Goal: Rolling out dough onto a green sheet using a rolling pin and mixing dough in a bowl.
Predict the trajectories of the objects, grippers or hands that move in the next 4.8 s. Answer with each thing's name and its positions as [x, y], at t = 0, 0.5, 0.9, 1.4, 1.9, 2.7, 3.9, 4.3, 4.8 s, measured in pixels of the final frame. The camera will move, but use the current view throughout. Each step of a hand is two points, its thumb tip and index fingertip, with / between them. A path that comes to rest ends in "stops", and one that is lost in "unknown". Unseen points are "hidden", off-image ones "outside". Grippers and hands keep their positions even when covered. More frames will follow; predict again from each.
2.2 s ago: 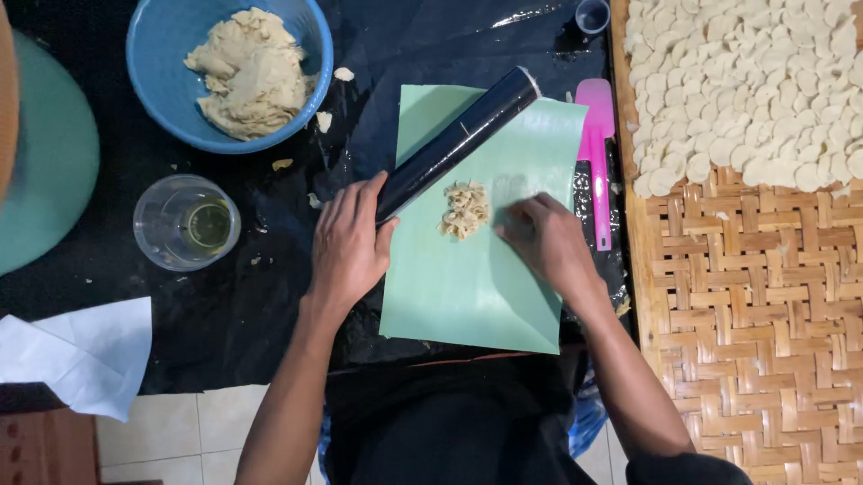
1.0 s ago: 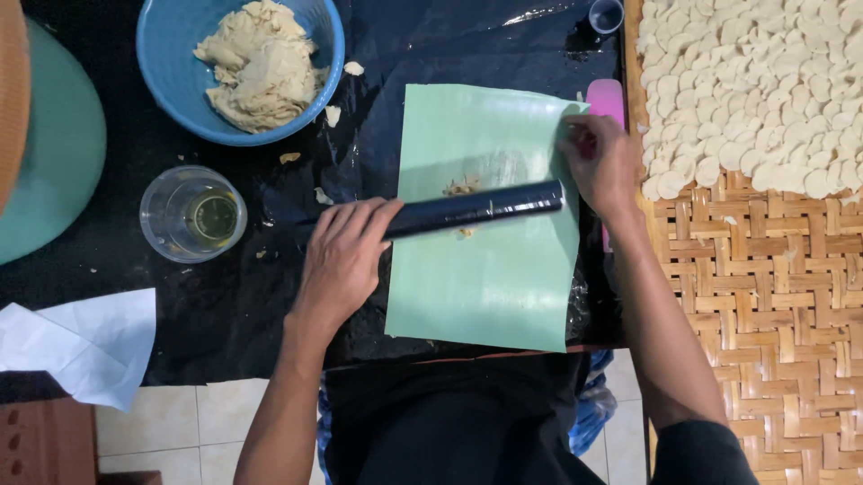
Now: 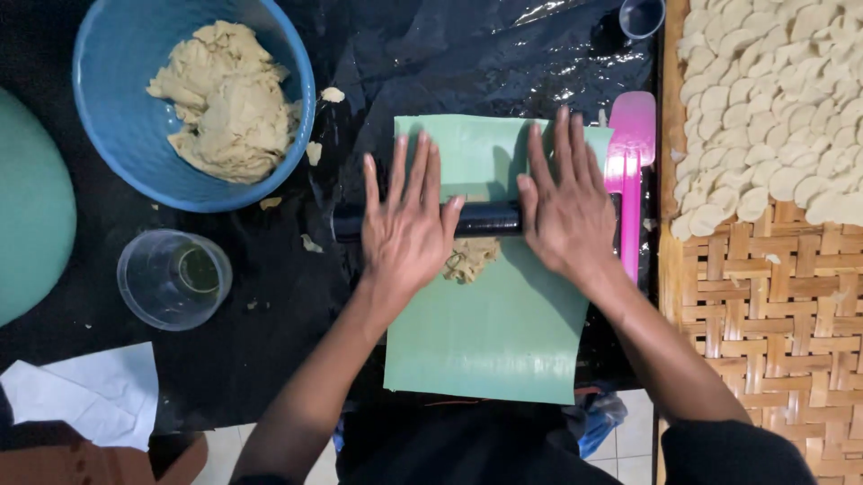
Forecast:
black rolling pin: [475, 220] [478, 175] [454, 223] [449, 202] [451, 167] [449, 159] [465, 247] [463, 199] [457, 220]
green plastic sheet: [491, 259] [491, 259] [486, 279] [487, 260] stops
small piece of dough: [471, 248] [477, 214] [465, 251] [467, 251] [460, 234] [458, 227] [459, 231] [458, 203] [455, 204]
left hand: [459, 199]/[431, 146] [464, 103]/[417, 36] [444, 252]/[436, 203] [443, 228]/[438, 184] [447, 123]/[423, 63] [429, 183]/[428, 133] [459, 252]/[427, 200] [456, 157]/[409, 92] [439, 244]/[435, 199]
right hand: [525, 178]/[540, 122] [529, 93]/[546, 47] [515, 134]/[530, 95] [514, 188]/[520, 154] [505, 96]/[514, 44] [523, 126]/[551, 79] [517, 238]/[535, 187] [519, 145]/[537, 93] [518, 223]/[540, 172]

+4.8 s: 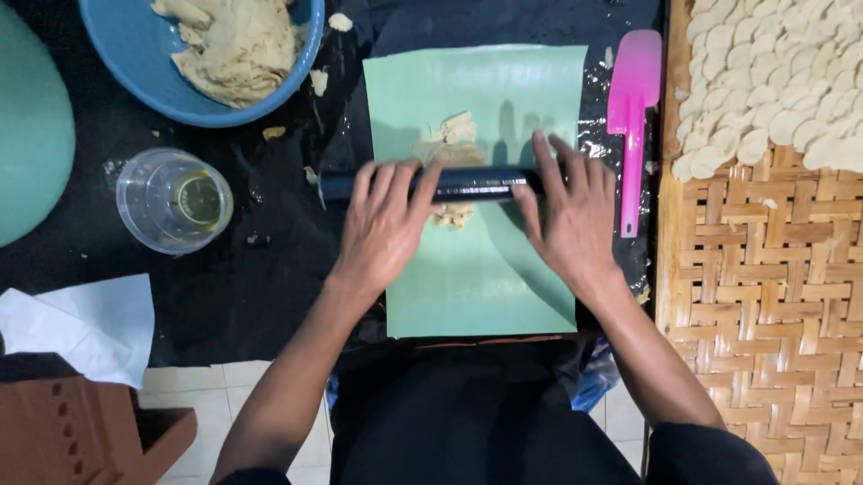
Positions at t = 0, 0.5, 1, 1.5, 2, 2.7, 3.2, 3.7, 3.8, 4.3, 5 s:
black rolling pin: [456, 185] [455, 160] [460, 148] [466, 135] [464, 179] [463, 135] [470, 180] [468, 145] [466, 128] [479, 166] [456, 117]
green plastic sheet: [479, 194] [479, 194] [479, 194] [486, 163] [482, 164] [488, 175] [488, 175] [488, 175] [488, 175] [488, 175] [481, 204]
small piece of dough: [454, 167] [458, 186] [462, 167] [463, 147] [457, 141] [463, 151] [456, 154] [466, 157] [466, 156] [465, 149] [460, 171]
left hand: [437, 209]/[434, 161] [448, 177]/[420, 118] [454, 168]/[417, 101] [448, 98]/[421, 51] [449, 203]/[426, 145] [447, 144]/[414, 76] [426, 211]/[428, 164] [451, 139]/[417, 79] [445, 91]/[409, 29] [457, 194]/[430, 135] [435, 149]/[426, 98]
right hand: [517, 188]/[540, 135] [512, 146]/[535, 91] [523, 133]/[556, 74] [525, 76]/[547, 25] [523, 164]/[554, 109] [521, 108]/[547, 47] [536, 210]/[543, 159] [517, 124]/[536, 66] [513, 79]/[528, 19] [524, 175]/[550, 114] [522, 70]/[527, 35]

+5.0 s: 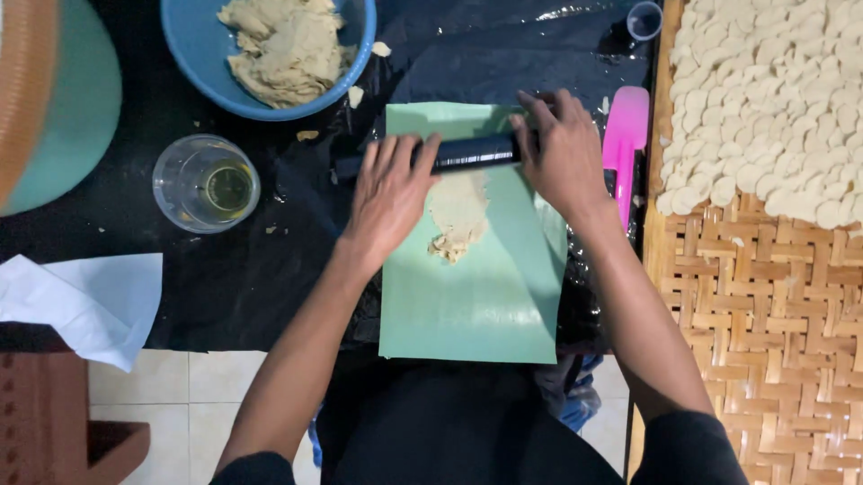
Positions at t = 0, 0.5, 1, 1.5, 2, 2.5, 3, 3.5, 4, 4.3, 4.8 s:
black rolling pin: [458, 155] [470, 172] [477, 219] [477, 194] [478, 157] [478, 225] [474, 165] [471, 203] [477, 154] [483, 124] [482, 151]
small piece of dough: [457, 202] [460, 218] [455, 215] [456, 223] [457, 212] [453, 206] [455, 210] [456, 205] [459, 206] [456, 204] [459, 189]
left hand: [437, 181]/[434, 136] [432, 203]/[443, 156] [430, 239]/[435, 203] [448, 181]/[423, 132] [460, 139]/[434, 98] [444, 252]/[440, 214] [452, 119]/[422, 62] [437, 235]/[435, 199] [466, 126]/[445, 76] [479, 62]/[458, 23] [462, 171]/[466, 127]
right hand: [518, 122]/[523, 95] [516, 163]/[537, 114] [525, 251]/[535, 208] [499, 191]/[518, 145] [509, 79]/[542, 37] [492, 243]/[510, 197] [490, 125]/[509, 76] [492, 213]/[521, 163] [494, 133]/[511, 89] [511, 60]/[523, 29] [518, 112]/[517, 98]

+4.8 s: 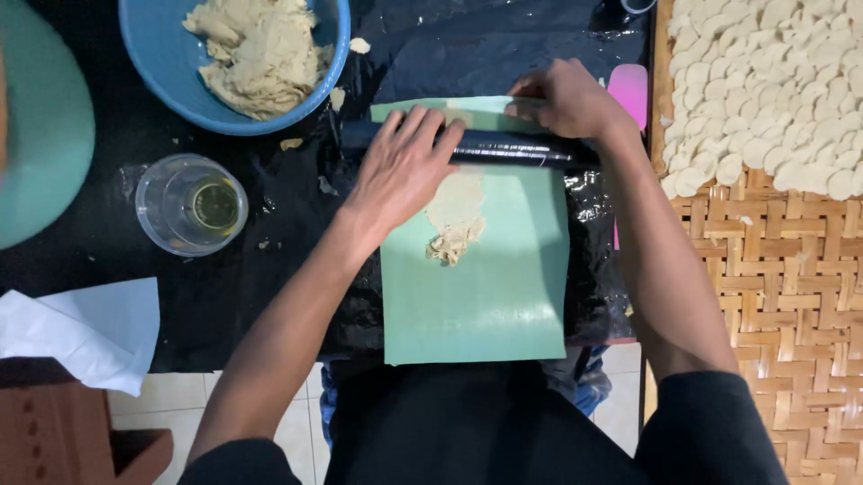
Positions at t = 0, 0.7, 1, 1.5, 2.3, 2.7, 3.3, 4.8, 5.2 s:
black rolling pin: [475, 145] [473, 172] [471, 204] [477, 185] [466, 163] [474, 198] [472, 140] [456, 135] [476, 173]
green plastic sheet: [472, 230] [469, 176] stops
small piece of dough: [454, 186] [449, 133] [445, 140] [446, 129] [451, 135] [452, 135] [456, 125] [455, 117] [448, 121]
left hand: [455, 167]/[457, 122] [441, 152]/[412, 98] [434, 229]/[419, 174] [432, 204]/[434, 160] [444, 119]/[418, 64] [446, 208]/[421, 145] [440, 96]/[409, 43] [397, 205]/[374, 166] [428, 206]/[430, 164]
right hand: [511, 102]/[509, 87] [503, 132]/[539, 78] [508, 213]/[535, 164] [525, 198]/[537, 155] [511, 112]/[527, 66] [512, 192]/[536, 142] [513, 72]/[540, 26] [502, 187]/[497, 173] [507, 160]/[512, 123]

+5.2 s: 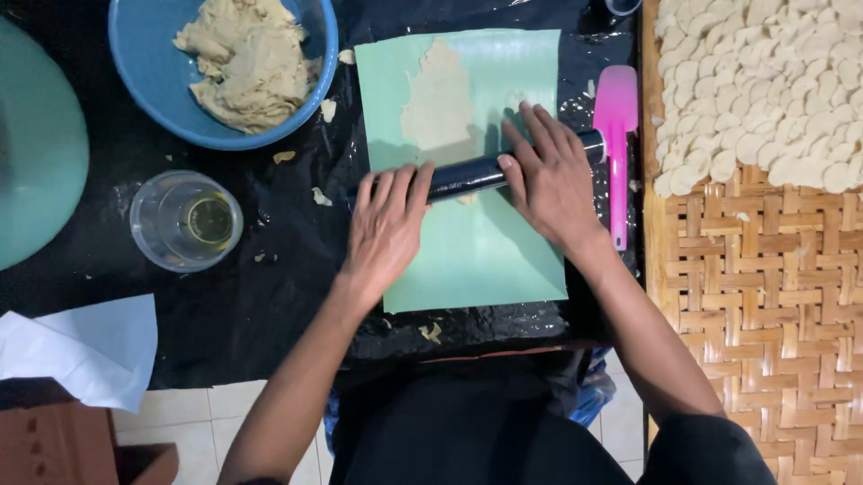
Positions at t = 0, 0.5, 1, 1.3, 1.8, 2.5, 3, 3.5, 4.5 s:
black rolling pin: [475, 174] [471, 141] [479, 197] [477, 212] [475, 152] [475, 217] [478, 222] [475, 224] [471, 216]
small piece of dough: [444, 121] [452, 124] [445, 130] [442, 147] [450, 137] [443, 149] [445, 144] [443, 155] [443, 126]
left hand: [427, 208]/[427, 166] [435, 108]/[393, 56] [432, 244]/[416, 195] [434, 246]/[419, 204] [445, 105]/[415, 49] [438, 243]/[425, 192] [436, 243]/[440, 203] [454, 224]/[423, 170] [435, 234]/[426, 191]
right hand: [506, 159]/[510, 122] [492, 79]/[514, 25] [508, 220]/[529, 171] [523, 238]/[525, 190] [501, 83]/[527, 34] [528, 217]/[554, 169] [524, 233]/[536, 192] [518, 210]/[528, 167] [524, 211]/[538, 172]

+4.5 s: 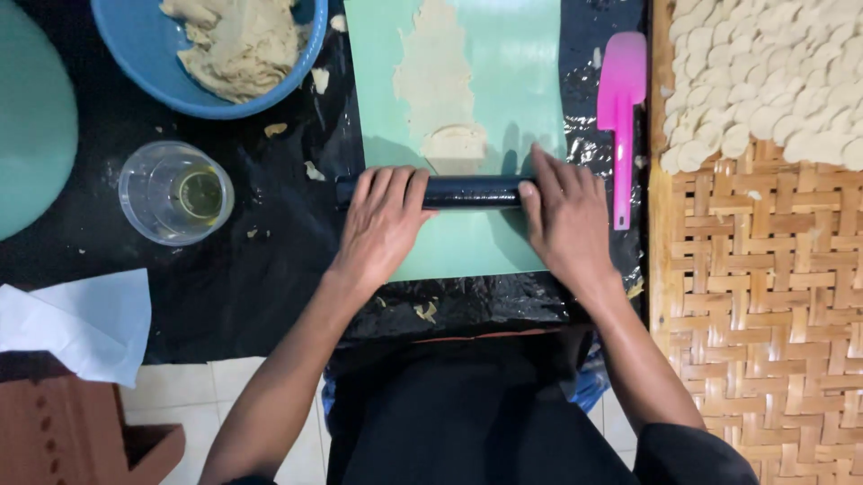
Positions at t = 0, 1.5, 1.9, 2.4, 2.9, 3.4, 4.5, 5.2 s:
black rolling pin: [469, 193] [478, 115] [476, 173] [476, 180] [478, 183] [492, 192] [474, 133] [476, 144]
small piece of dough: [440, 97] [456, 93] [442, 105] [442, 106] [443, 112] [452, 121] [456, 91] [452, 92]
left hand: [433, 212]/[422, 167] [456, 94]/[419, 35] [451, 213]/[425, 156] [444, 222]/[431, 170] [422, 220]/[434, 171] [447, 214]/[448, 171] [448, 82]/[401, 21] [442, 172]/[432, 130]
right hand: [525, 186]/[540, 145] [527, 66]/[553, 9] [524, 185]/[555, 136] [532, 198]/[559, 148] [534, 193]/[562, 146] [544, 196]/[579, 151] [507, 70]/[533, 16] [525, 102]/[547, 62]

